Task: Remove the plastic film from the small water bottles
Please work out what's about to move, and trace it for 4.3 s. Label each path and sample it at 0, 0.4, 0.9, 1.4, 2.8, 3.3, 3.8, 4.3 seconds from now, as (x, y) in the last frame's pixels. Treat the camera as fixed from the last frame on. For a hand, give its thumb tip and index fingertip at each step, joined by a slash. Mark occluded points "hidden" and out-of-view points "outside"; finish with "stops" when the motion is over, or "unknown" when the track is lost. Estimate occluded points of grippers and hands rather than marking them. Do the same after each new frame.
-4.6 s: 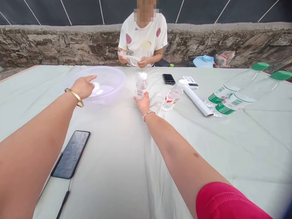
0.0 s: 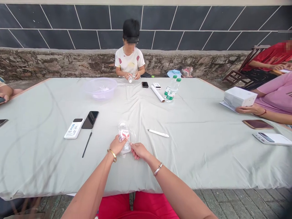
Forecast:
small water bottle with red label: (124, 137) (125, 139) (122, 138) (117, 139) (109, 140) (116, 142) (139, 121) (144, 114)
clear plastic film: (127, 138) (125, 140) (129, 143) (123, 145) (121, 142) (120, 142) (123, 136) (125, 136)
left hand: (127, 137)/(120, 136) (120, 158)/(120, 160) (126, 142)/(122, 137) (114, 142)/(117, 135) (104, 136)/(101, 137) (99, 139)/(103, 137) (108, 137)/(106, 139) (108, 140)/(108, 141)
right hand: (131, 143)/(133, 150) (134, 146)/(134, 148) (142, 141)/(141, 143) (123, 147)/(124, 136) (104, 136)/(112, 128) (116, 141)/(123, 128) (139, 123)/(145, 115) (143, 117)/(152, 110)

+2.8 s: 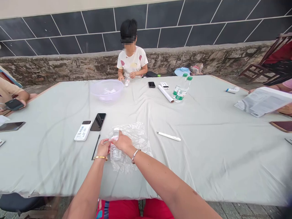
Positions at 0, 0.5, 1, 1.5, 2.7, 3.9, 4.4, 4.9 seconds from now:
small water bottle with red label: (117, 144) (125, 147) (147, 124) (152, 117) (153, 114) (152, 92) stops
small water bottle with red label: (127, 82) (127, 82) (127, 82) (127, 82) (127, 82) (127, 82) (127, 82) (135, 85)
clear plastic film: (129, 146) (128, 146) (131, 139) (134, 140) (132, 142) (123, 118) hidden hidden
left hand: (112, 140)/(109, 140) (107, 143)/(111, 140) (115, 141)/(114, 142) (116, 144)/(117, 145) (130, 135)/(131, 135) (121, 112)/(119, 113) (122, 107)/(121, 106) (144, 137)/(144, 142)
right hand: (112, 140)/(120, 131) (125, 145)/(131, 132) (147, 126)/(154, 117) (151, 120)/(161, 111) (131, 137)/(131, 135) (149, 98)/(155, 97) (146, 111)/(145, 110) (136, 98)/(143, 95)

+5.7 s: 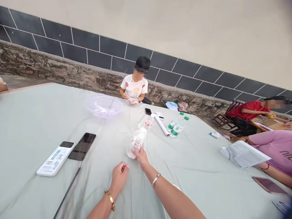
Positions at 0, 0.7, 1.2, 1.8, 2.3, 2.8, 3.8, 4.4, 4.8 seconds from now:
small water bottle with red label: (137, 143) (136, 207) (135, 200) (134, 197) (135, 201) (132, 195) (134, 195) (130, 188) (117, 191)
white utility knife: (176, 187) (162, 181) (148, 164) (161, 180) (164, 181) stops
clear plastic film: (137, 142) (139, 213) (140, 206) (140, 203) (147, 212) (145, 205) (155, 212) outside (145, 207)
left hand: (128, 166)/(128, 169) (128, 183)/(128, 181) (129, 183)/(122, 178) (129, 185)/(118, 177) (130, 189)/(116, 177) (127, 186)/(114, 174) (131, 191)/(128, 189) (138, 198)/(137, 186) (111, 190)/(113, 178)
right hand: (132, 148)/(133, 147) (160, 182)/(157, 177) (150, 169)/(149, 168) (163, 182)/(160, 179) (137, 184)/(136, 192) (134, 190)/(137, 200) (151, 200)/(155, 210) (156, 195)/(151, 183) (134, 206)/(136, 184)

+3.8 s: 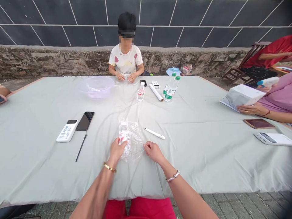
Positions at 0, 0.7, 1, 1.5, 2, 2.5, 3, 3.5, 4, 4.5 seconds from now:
small water bottle with red label: (125, 140) (122, 138) (114, 141) (115, 142) (114, 142) (120, 137) (140, 120) stops
clear plastic film: (131, 140) (132, 141) (126, 142) (125, 143) (128, 143) (118, 142) (122, 150) (110, 155) (118, 143) (111, 137)
left hand: (127, 141)/(125, 141) (133, 145)/(132, 139) (112, 143)/(113, 136) (111, 142)/(110, 139) (111, 136)/(109, 137) (99, 139)/(98, 139) (96, 153)/(97, 148) (100, 142)/(98, 145) (113, 140)/(114, 143) (114, 129)/(114, 129)
right hand: (144, 145)/(147, 150) (143, 139)/(141, 134) (131, 150)/(133, 139) (133, 144)/(133, 139) unknown

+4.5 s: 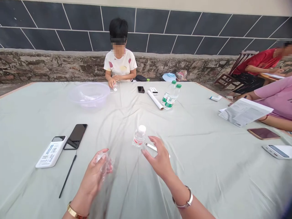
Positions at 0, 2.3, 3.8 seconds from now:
left hand: (108, 154)/(108, 150) (117, 182)/(119, 187) (116, 182)/(118, 185)
right hand: (139, 153)/(144, 137) (139, 178)/(132, 173) (136, 175)/(131, 173)

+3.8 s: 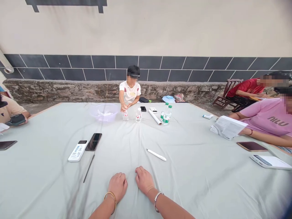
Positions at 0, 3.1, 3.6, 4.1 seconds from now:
small water bottle with red label: (125, 113) (122, 167) (120, 164) (125, 167)
white utility knife: (156, 155) (136, 148) (143, 168) (153, 154)
clear plastic film: (125, 113) (122, 166) (120, 163) (126, 166)
left hand: (123, 179)/(125, 182) (122, 161)/(123, 166) (120, 159)/(121, 163) (125, 162)/(125, 164)
right hand: (140, 175)/(136, 174) (139, 150)/(139, 151) (147, 167)/(147, 169) (135, 161)/(136, 164)

